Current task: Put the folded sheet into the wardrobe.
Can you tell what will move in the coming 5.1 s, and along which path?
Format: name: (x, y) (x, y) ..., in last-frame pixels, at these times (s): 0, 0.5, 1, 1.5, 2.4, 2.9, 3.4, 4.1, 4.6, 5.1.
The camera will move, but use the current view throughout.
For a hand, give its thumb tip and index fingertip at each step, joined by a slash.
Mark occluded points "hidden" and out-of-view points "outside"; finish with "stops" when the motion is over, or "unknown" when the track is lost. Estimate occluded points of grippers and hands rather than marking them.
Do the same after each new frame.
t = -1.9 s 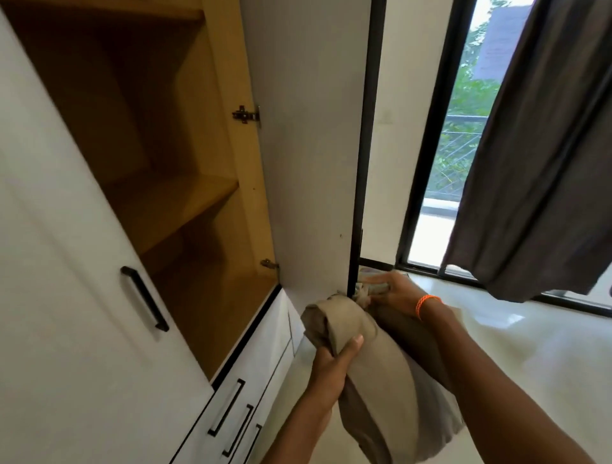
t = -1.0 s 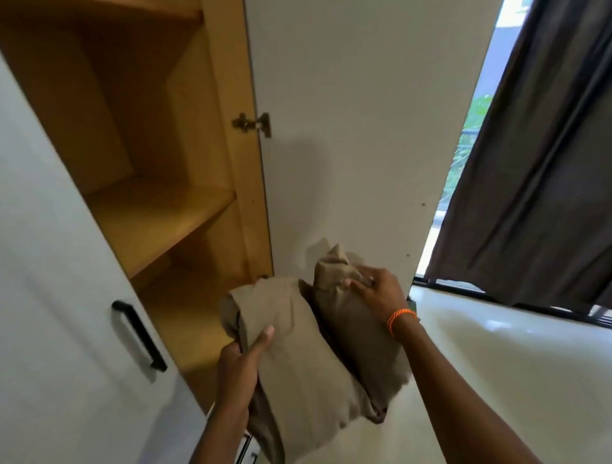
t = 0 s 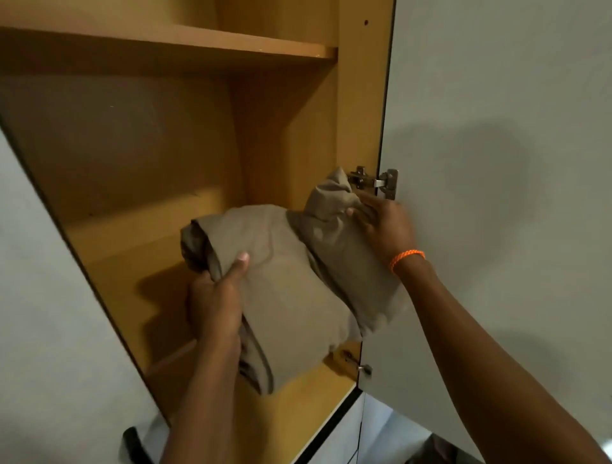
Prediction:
folded beige sheet: (292, 277) (234, 234) (227, 263) (221, 274) (197, 267) (267, 254) stops
white wardrobe door: (502, 210) (502, 210) (502, 210) (502, 210) (502, 210) (502, 210) (502, 210) (538, 192) (511, 229) (331, 267)
left hand: (247, 250)/(236, 261) (158, 231)/(118, 244) (215, 250)/(205, 250) (212, 245)/(202, 252) (257, 284)/(249, 269) (368, 348)/(380, 350) (580, 340)/(587, 317) outside outside outside/(251, 449)
right hand: (350, 209)/(352, 192) (284, 166)/(288, 161) (271, 223)/(266, 210) (257, 220)/(258, 215) (278, 268)/(279, 251) (403, 339)/(388, 328) outside outside outside outside

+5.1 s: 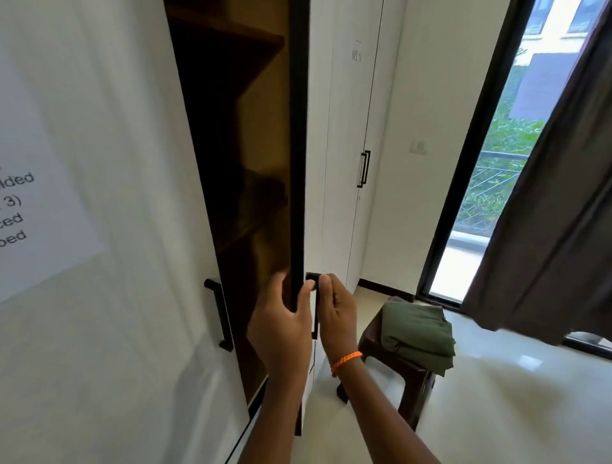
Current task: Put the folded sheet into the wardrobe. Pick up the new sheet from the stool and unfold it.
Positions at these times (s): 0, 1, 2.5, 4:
white wardrobe door: (308, 182) (260, 183) (345, 194) (345, 194)
olive green sheet: (417, 335) (417, 335) (417, 335) (427, 327)
left hand: (310, 284)/(286, 272) (228, 271)/(212, 243) (412, 304)/(424, 302) (423, 318)/(419, 323)
right hand: (324, 277)/(312, 294) (245, 277)/(240, 297) (433, 299)/(430, 305) (448, 334)/(452, 336)

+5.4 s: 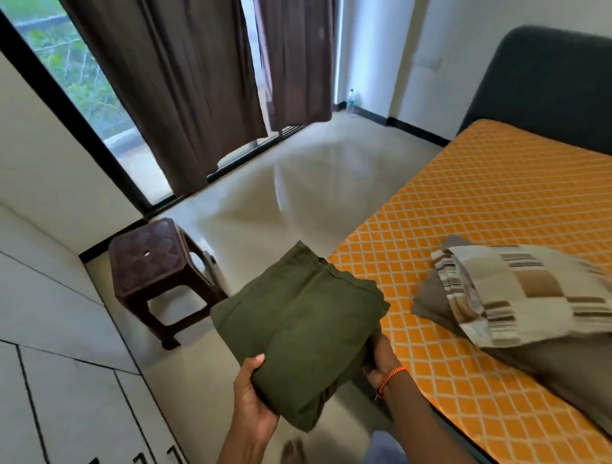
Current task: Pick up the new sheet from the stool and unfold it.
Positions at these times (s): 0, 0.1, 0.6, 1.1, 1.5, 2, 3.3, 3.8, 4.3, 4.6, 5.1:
olive green sheet: (301, 330) (332, 347) outside outside outside outside outside outside outside outside outside
left hand: (267, 361)/(271, 345) (300, 381)/(302, 361) outside outside outside unknown
right hand: (357, 327)/(348, 330) (392, 346)/(381, 341) outside outside outside outside outside outside outside outside outside

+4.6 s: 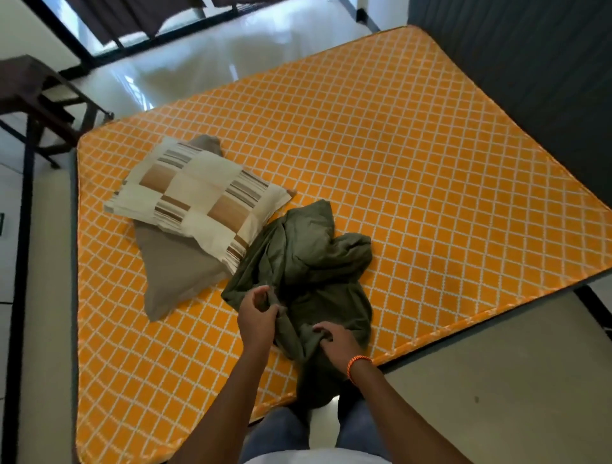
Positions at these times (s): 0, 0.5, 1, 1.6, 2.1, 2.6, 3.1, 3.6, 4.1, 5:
olive green sheet: (306, 287) (287, 281) (283, 290) (261, 295) (254, 319) (258, 331) (260, 325) (249, 335) (245, 338) (191, 243)
left hand: (276, 308)/(270, 291) (277, 301)/(271, 307) (278, 283)/(272, 284) (278, 344)/(288, 342) (262, 294)/(261, 286) (266, 294)/(274, 297) (262, 310)/(264, 314) (264, 323)/(274, 320) (310, 350)/(314, 342) (220, 206)/(216, 198)
right hand: (323, 343)/(313, 330) (285, 323)/(282, 325) (287, 313)/(284, 315) (290, 267)/(320, 262) (275, 292)/(276, 282) (282, 310)/(287, 315) (294, 308)/(290, 300) (276, 286)/(284, 275) (306, 267)/(311, 291) (186, 10)/(176, 23)

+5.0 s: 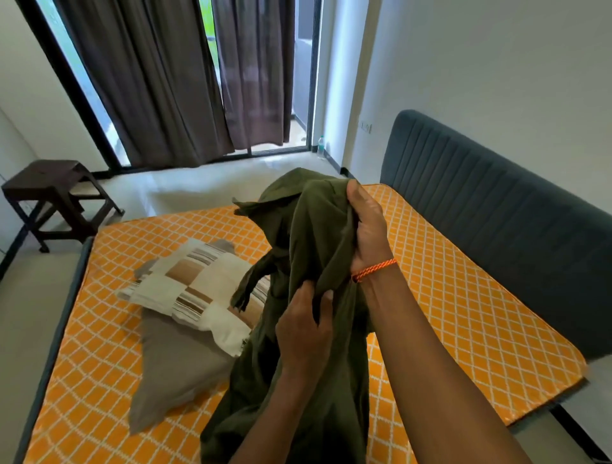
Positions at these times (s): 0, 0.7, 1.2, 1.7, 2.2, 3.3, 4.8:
olive green sheet: (306, 316) (318, 361) (313, 389) (317, 401) (317, 396) (318, 382) (351, 334)
left hand: (330, 291)/(322, 285) (290, 311)/(289, 320) (275, 289)/(289, 288) (293, 293)/(292, 287) (292, 276)/(289, 267) (299, 261)/(295, 252) (329, 253)/(327, 255)
right hand: (346, 187)/(330, 188) (385, 266)/(370, 265) (351, 366)/(352, 371) (328, 317)/(326, 299) (316, 326)/(320, 305) (339, 306)/(337, 303) (393, 165)/(388, 159)

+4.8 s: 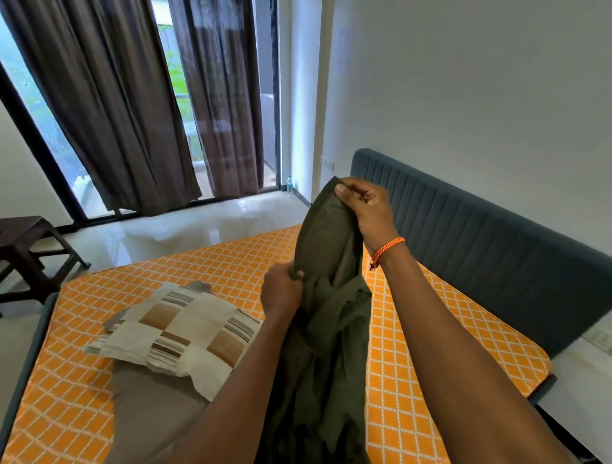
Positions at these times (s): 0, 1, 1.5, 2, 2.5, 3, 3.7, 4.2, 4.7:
olive green sheet: (323, 340) (303, 326) (312, 322) (314, 285) (293, 291) (309, 325) (306, 329) (302, 375) (292, 380)
left hand: (298, 271)/(297, 273) (311, 167)/(303, 190) (305, 203)/(302, 211) (248, 209)/(244, 219) (263, 121)/(258, 131) (336, 196)/(334, 184) (269, 218)/(260, 197) (308, 215)/(305, 216) (208, 215)/(212, 214)
right hand: (339, 189)/(334, 184) (304, 184)/(304, 165) (315, 185)/(317, 191) (399, 107)/(403, 115) (320, 194)/(321, 158) (308, 135)/(309, 145) (339, 206)/(337, 203) (301, 269)/(308, 268) (334, 312)/(342, 331)

